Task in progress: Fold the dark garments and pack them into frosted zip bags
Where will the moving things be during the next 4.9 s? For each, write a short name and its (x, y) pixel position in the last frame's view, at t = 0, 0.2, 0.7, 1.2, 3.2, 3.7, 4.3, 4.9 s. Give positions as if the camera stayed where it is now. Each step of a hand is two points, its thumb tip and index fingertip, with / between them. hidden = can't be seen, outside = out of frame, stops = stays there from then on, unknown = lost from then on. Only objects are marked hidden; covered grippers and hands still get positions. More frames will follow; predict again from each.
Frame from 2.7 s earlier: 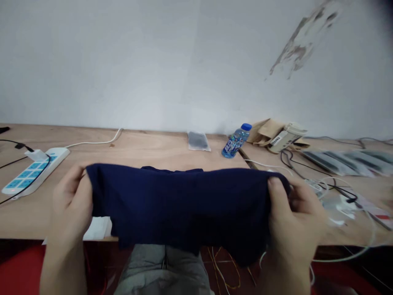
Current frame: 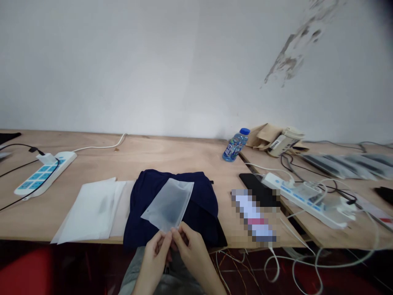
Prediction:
navy garment: (190, 209) (190, 209) (190, 209) (190, 209) (190, 209) (190, 209) (175, 200) (174, 194)
frosted zip bag: (169, 205) (168, 203) (172, 205) (176, 204) (103, 199) stops
left hand: (172, 232)/(173, 245) (172, 230)/(172, 240) (171, 229)/(168, 244) (158, 215)/(158, 223) unknown
right hand: (172, 227)/(177, 241) (173, 222)/(176, 237) (192, 179)/(197, 192) (194, 199)/(198, 198) (198, 199)/(200, 192) (194, 188)/(193, 188) (184, 224)/(182, 208) (185, 181)/(182, 179)

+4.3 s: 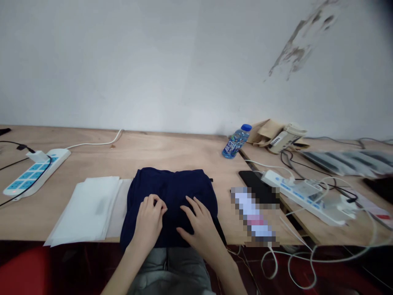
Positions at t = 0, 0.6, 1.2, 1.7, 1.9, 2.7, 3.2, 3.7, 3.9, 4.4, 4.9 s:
navy garment: (173, 201) (172, 195) (173, 196) (167, 199) (168, 197) (171, 204) (168, 205) (170, 209) (169, 210) (170, 210) (175, 221)
left hand: (162, 206)/(165, 209) (161, 196)/(155, 181) (148, 195)/(149, 192) (138, 193)/(134, 191) (140, 198)/(138, 185) (134, 201)/(127, 189) (131, 202)/(125, 194) (120, 233)/(124, 218) (117, 228)/(122, 217) (119, 205)/(117, 199) (119, 157)/(116, 156)
right hand: (183, 224)/(181, 208) (185, 181)/(181, 179) (191, 189)/(192, 195) (170, 206)/(173, 197) (144, 215)/(153, 197) (210, 205)/(212, 201) (195, 206)/(190, 203) (225, 221)/(217, 212) (225, 225)/(214, 214) (225, 218)/(222, 216) (246, 191)/(244, 194)

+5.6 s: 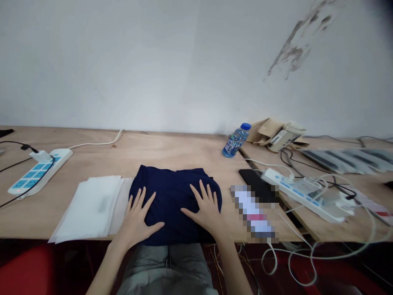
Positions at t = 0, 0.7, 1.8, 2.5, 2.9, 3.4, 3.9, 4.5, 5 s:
navy garment: (173, 205) (173, 204) (173, 204) (173, 204) (173, 204) (174, 202) (175, 190) stops
pile of navy garments: (173, 215) (173, 215) (173, 215) (173, 215) (173, 215) (174, 208) (175, 194) (177, 181) (177, 181)
left hand: (160, 220)/(156, 193) (160, 202)/(157, 185) (160, 203)/(158, 186) unknown
right hand: (185, 205)/(191, 185) (182, 201)/(188, 186) (198, 197)/(192, 196) (195, 198)/(192, 195) (181, 203)/(191, 186) (181, 204)/(191, 186) (181, 191)/(191, 175) (202, 167)/(200, 163) (206, 168)/(204, 168)

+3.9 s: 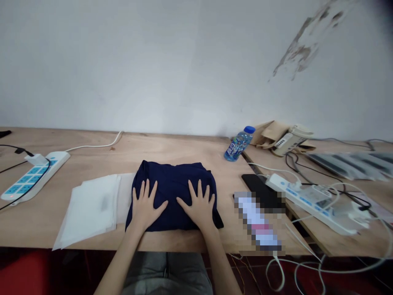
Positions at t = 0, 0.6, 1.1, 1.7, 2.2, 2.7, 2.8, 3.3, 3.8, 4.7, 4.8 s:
navy garment: (174, 197) (174, 197) (174, 196) (174, 199) (174, 211) (170, 210) (171, 209) (173, 208) (168, 210) (161, 205) (165, 207)
pile of navy garments: (174, 203) (174, 194) stops
left hand: (165, 200)/(156, 180) (151, 167)/(153, 160) (141, 163)/(145, 163) (129, 180)/(130, 178) (123, 225)/(127, 220) (199, 211)/(202, 205) (209, 200)/(207, 196) (177, 182)/(177, 187) unknown
right hand: (180, 197)/(191, 180) (203, 172)/(201, 168) (207, 173)/(205, 172) (218, 182)/(218, 180) (226, 220)/(225, 213) (218, 196)/(217, 195) (219, 195)/(219, 195) (184, 203)/(179, 199) (207, 212)/(204, 209) (166, 227)/(156, 217) (178, 226)/(166, 217)

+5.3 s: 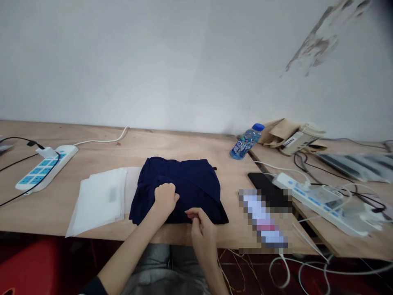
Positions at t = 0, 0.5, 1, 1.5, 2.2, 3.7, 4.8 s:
navy garment: (179, 203) (176, 203) (173, 201) (170, 201) (170, 200) (186, 193) (171, 190)
frosted zip bag: (104, 197) (104, 197) (104, 197) (104, 197) (102, 191) (163, 189) (166, 185)
left hand: (174, 192)/(172, 193) (176, 186)/(172, 192) (167, 193)/(174, 184) (155, 191)/(157, 180) (114, 195)/(116, 193) (168, 212)/(181, 195) (166, 206)/(173, 186)
right hand: (196, 216)/(187, 212) (188, 212)/(185, 200) (177, 210)/(173, 203) (171, 194)/(176, 190) (171, 195)/(173, 186) (186, 189)/(186, 186) (167, 197)/(166, 184)

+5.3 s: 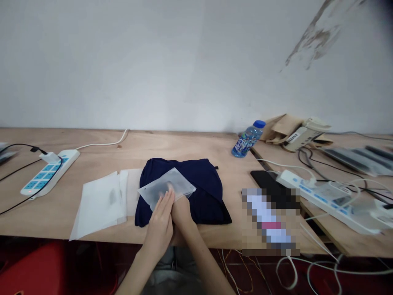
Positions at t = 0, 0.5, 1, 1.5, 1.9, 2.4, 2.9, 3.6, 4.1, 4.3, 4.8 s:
navy garment: (172, 193) (172, 195) (173, 199) (171, 194) (176, 201) (175, 198) (178, 200) (184, 147) stops
frosted zip bag: (166, 188) (171, 194) (172, 198) (172, 190) (176, 200) (175, 196) (178, 200) (184, 148) stops
navy garment: (200, 188) (200, 188) (200, 188) (200, 188) (200, 188) (200, 188) (200, 188) (200, 188) (179, 190) (181, 192) (182, 194)
left hand: (168, 211)/(177, 192) (190, 186)/(197, 185) (197, 183)/(199, 186) (179, 156)/(180, 159) (153, 177)/(155, 178) (174, 200)/(176, 184) (170, 200)/(170, 184) (147, 210)/(144, 195) (155, 178)/(157, 170) (154, 162)/(158, 159) (140, 174)/(142, 172)

